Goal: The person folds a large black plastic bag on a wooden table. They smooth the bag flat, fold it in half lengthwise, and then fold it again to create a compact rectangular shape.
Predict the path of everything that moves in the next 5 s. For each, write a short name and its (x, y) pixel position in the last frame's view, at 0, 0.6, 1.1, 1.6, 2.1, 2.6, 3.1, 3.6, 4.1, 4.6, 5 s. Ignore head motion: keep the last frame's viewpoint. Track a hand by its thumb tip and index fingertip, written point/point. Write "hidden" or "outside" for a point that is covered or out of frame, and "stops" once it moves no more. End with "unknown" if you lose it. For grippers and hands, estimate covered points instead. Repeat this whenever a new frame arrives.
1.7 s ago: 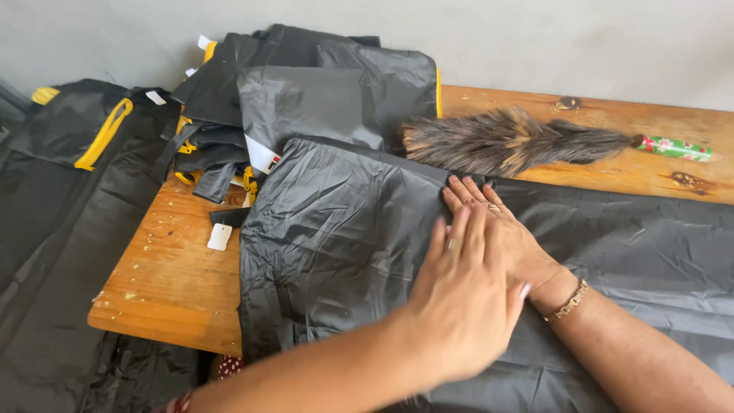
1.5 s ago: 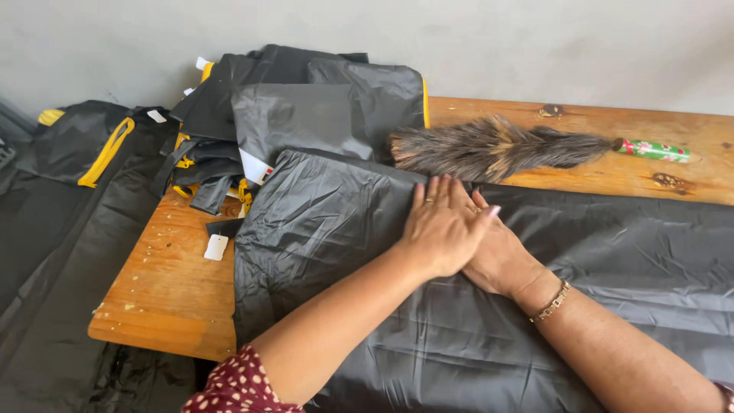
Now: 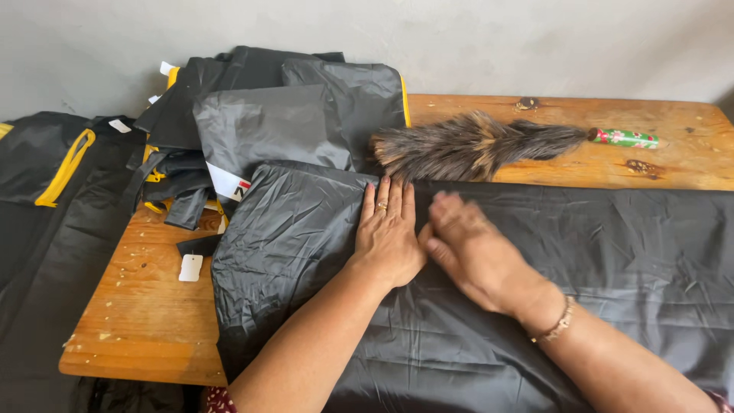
left hand: (434, 226)/(408, 188) (433, 226)/(408, 188) (428, 224)/(405, 187) (425, 224)/(405, 187) (406, 211)/(373, 173) (404, 238)/(379, 198) (511, 346)/(489, 280) (323, 330)/(286, 287) (493, 361)/(462, 301) (431, 329)/(393, 274) (464, 349)/(427, 280)
right hand: (430, 242)/(442, 203) (504, 216)/(529, 182) (481, 222)/(492, 185) (411, 255)/(424, 207) (446, 236)/(462, 196) (445, 240)/(462, 196) (451, 242)/(463, 194) (449, 239)/(464, 194) (451, 237)/(465, 193) (448, 238)/(465, 193) (397, 372)/(393, 291)

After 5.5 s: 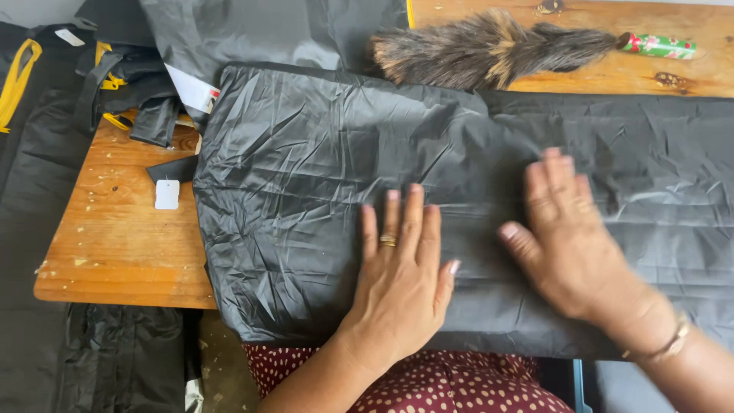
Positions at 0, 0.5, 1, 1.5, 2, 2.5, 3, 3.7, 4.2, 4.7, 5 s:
large black plastic bag: (487, 216) (485, 210) (490, 209) (490, 209) (491, 207) (494, 194) (490, 187) (493, 177) stops
left hand: (458, 265)/(434, 207) (453, 299)/(437, 241) (413, 313)/(420, 309) (424, 335)/(437, 288) (426, 308)/(431, 304) (353, 285)/(363, 300) (334, 250)/(323, 267) (324, 207)/(302, 196) (474, 235)/(468, 182) stops
right hand: (507, 234)/(534, 169) (568, 232)/(598, 176) (470, 213)/(468, 155) (429, 281)/(413, 221) (464, 350)/(466, 274) (516, 296)/(499, 272) (507, 247)/(553, 252) (478, 205)/(519, 216) (473, 206)/(512, 220) (523, 184)/(550, 189) (532, 180)/(559, 186)

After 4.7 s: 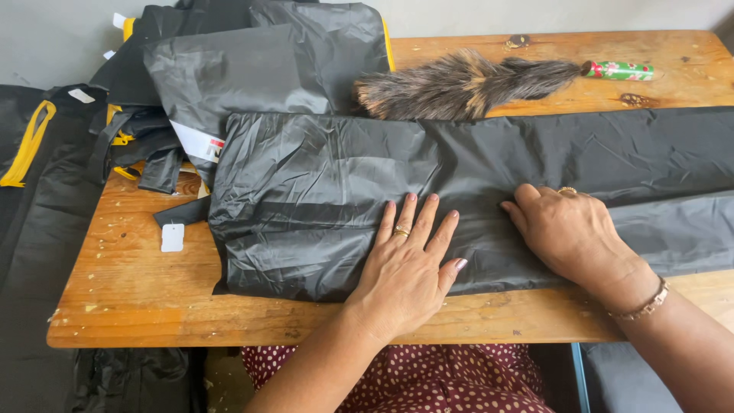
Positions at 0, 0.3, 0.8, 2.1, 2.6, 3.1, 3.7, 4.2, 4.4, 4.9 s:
large black plastic bag: (476, 204) (478, 205) (477, 203) (484, 201) (488, 202) (489, 204) (488, 204) (496, 201) stops
left hand: (461, 263)/(457, 212) (464, 262)/(459, 214) (450, 261)/(451, 210) (453, 261)/(457, 215) (450, 260)/(455, 215) (450, 265)/(455, 214) (535, 316)/(489, 240) (349, 236)/(308, 198) (349, 226)/(289, 189) (388, 246)/(346, 207)
right hand: (508, 208)/(534, 211) (515, 204)/(541, 208) (452, 311)/(451, 238) (606, 237)/(649, 206) (503, 281)/(521, 221) (422, 312)/(430, 236) (480, 282)/(492, 225) (459, 285)/(494, 220) stops

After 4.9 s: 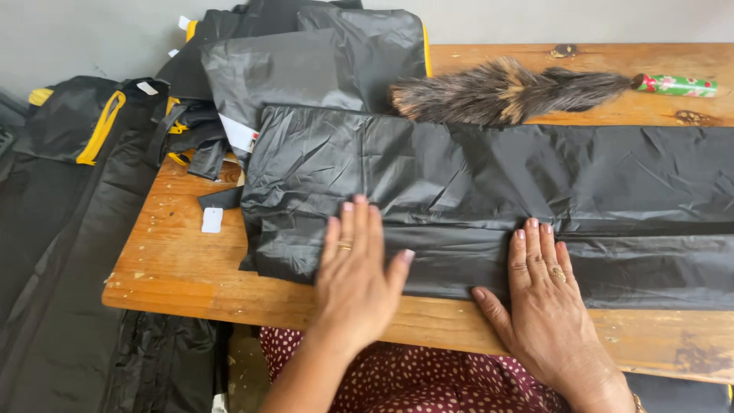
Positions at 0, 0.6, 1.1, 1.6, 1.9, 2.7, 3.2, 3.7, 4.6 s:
large black plastic bag: (528, 213) (522, 216) (512, 212) (507, 212) (506, 212) (500, 213) (503, 215) (516, 216) (511, 213)
left hand: (409, 246)/(371, 204) (511, 294)/(472, 226) (500, 287)/(474, 227) (485, 284)/(477, 229) (484, 284)/(478, 230) (486, 286)/(477, 230) (483, 279)/(474, 229) (380, 243)/(337, 208) (507, 299)/(490, 239)
right hand: (478, 294)/(519, 232) (484, 295)/(521, 234) (640, 263)/(699, 243) (554, 292)/(569, 236) (650, 264)/(702, 232) (604, 278)/(642, 225) (527, 287)/(544, 232) (519, 286)/(549, 232) (548, 290)/(578, 221)

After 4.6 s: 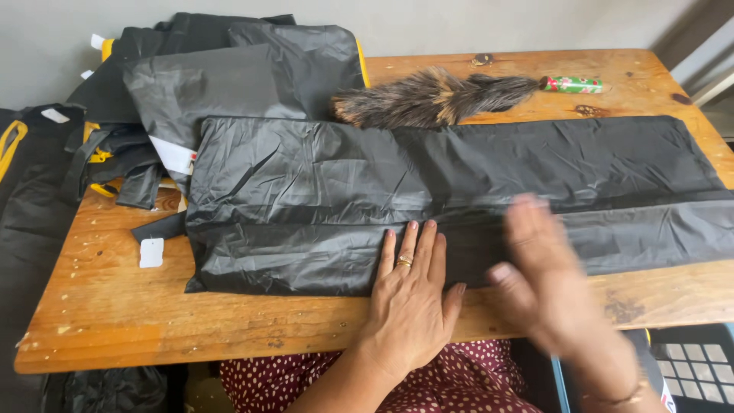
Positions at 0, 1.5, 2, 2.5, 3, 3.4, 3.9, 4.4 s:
large black plastic bag: (456, 206) (440, 210) (444, 217) (447, 217) (445, 215) (452, 248) (452, 243) (458, 246)
left hand: (464, 287)/(441, 234) (420, 244)/(430, 224) (441, 291)/(443, 255) (442, 291)/(450, 245) (440, 296)/(446, 241) (440, 280)/(446, 276) (460, 287)/(453, 263) (390, 278)/(377, 268)
right hand: (497, 272)/(513, 206) (457, 225)/(470, 231) (464, 231)/(471, 225) (418, 155)/(422, 137) (439, 171)/(456, 151) (468, 255)/(452, 253) (481, 262)/(452, 244) (481, 263)/(453, 246)

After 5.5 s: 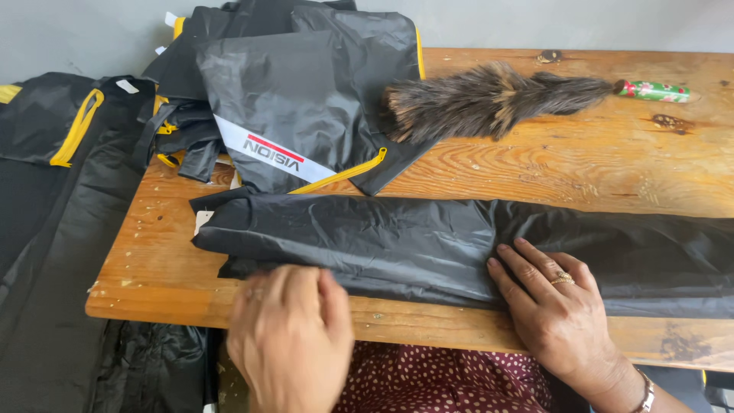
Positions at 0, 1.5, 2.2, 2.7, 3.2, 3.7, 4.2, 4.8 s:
left hand: (321, 268)/(317, 300) (511, 253)/(491, 201) (543, 227)/(482, 182) (545, 252)/(488, 177) (535, 259)/(488, 180) (520, 259)/(488, 186) (485, 251)/(437, 194) (510, 266)/(468, 206)
right hand: (519, 285)/(490, 263) (491, 338)/(508, 319) (479, 330)/(488, 282) (511, 326)/(516, 302) (525, 286)/(559, 224) (502, 259)/(519, 199) (505, 265)/(519, 210) (525, 280)/(545, 220)

